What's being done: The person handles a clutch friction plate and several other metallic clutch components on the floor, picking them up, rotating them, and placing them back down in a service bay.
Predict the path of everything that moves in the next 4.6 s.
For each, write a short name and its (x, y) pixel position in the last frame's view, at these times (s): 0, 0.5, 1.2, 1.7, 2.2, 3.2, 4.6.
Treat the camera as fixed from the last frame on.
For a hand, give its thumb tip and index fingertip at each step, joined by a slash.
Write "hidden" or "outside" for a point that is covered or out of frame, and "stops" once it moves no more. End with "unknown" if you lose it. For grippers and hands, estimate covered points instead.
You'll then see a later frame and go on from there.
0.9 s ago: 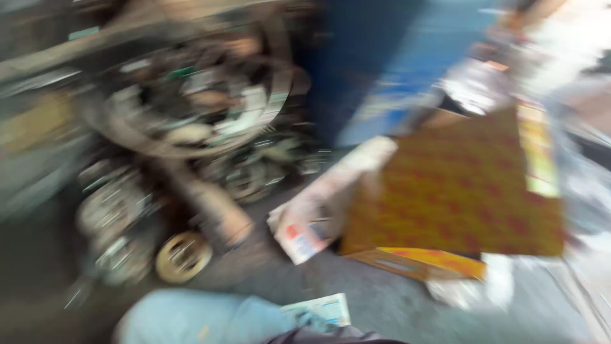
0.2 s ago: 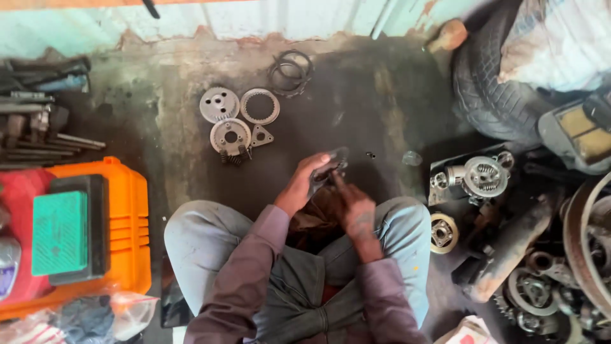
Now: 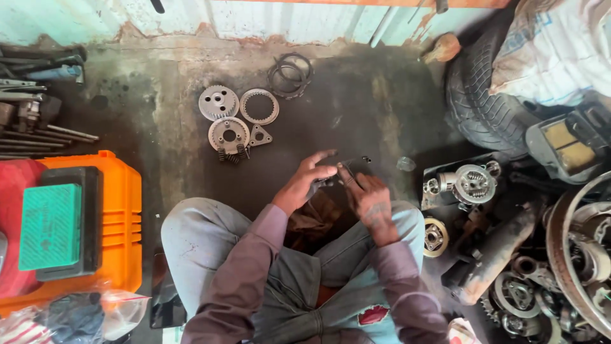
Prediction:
dark clutch friction plate: (329, 177) (339, 177) (330, 175) (337, 176) (333, 165) (329, 168) (325, 153)
left hand: (330, 168)/(338, 152) (331, 174)/(342, 150) (325, 170)/(333, 150) (327, 176)/(337, 150) (317, 171)/(328, 142) (320, 177)/(325, 140) (309, 134)/(340, 142)
right hand: (349, 184)/(341, 164) (318, 201)/(320, 183) (320, 200)/(322, 185) (318, 198)/(320, 183) (324, 189)/(328, 176) (345, 173)/(333, 169) (337, 186)/(327, 160)

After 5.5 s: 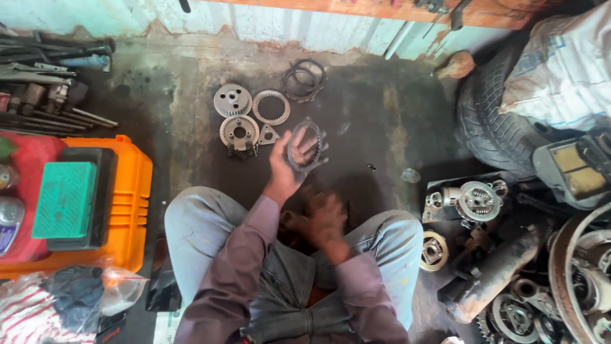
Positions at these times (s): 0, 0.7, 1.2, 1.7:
dark clutch friction plate: (306, 146) (306, 166) (329, 172) (315, 150)
brown cloth rag: (298, 224) (306, 161) (325, 220) (325, 220)
left hand: (286, 133)/(311, 122) (289, 145)/(302, 136) (337, 166)/(313, 149) (297, 139)/(285, 137)
right hand: (299, 218)/(318, 190) (303, 184)/(297, 167) (318, 201)/(340, 163) (297, 166)/(322, 130)

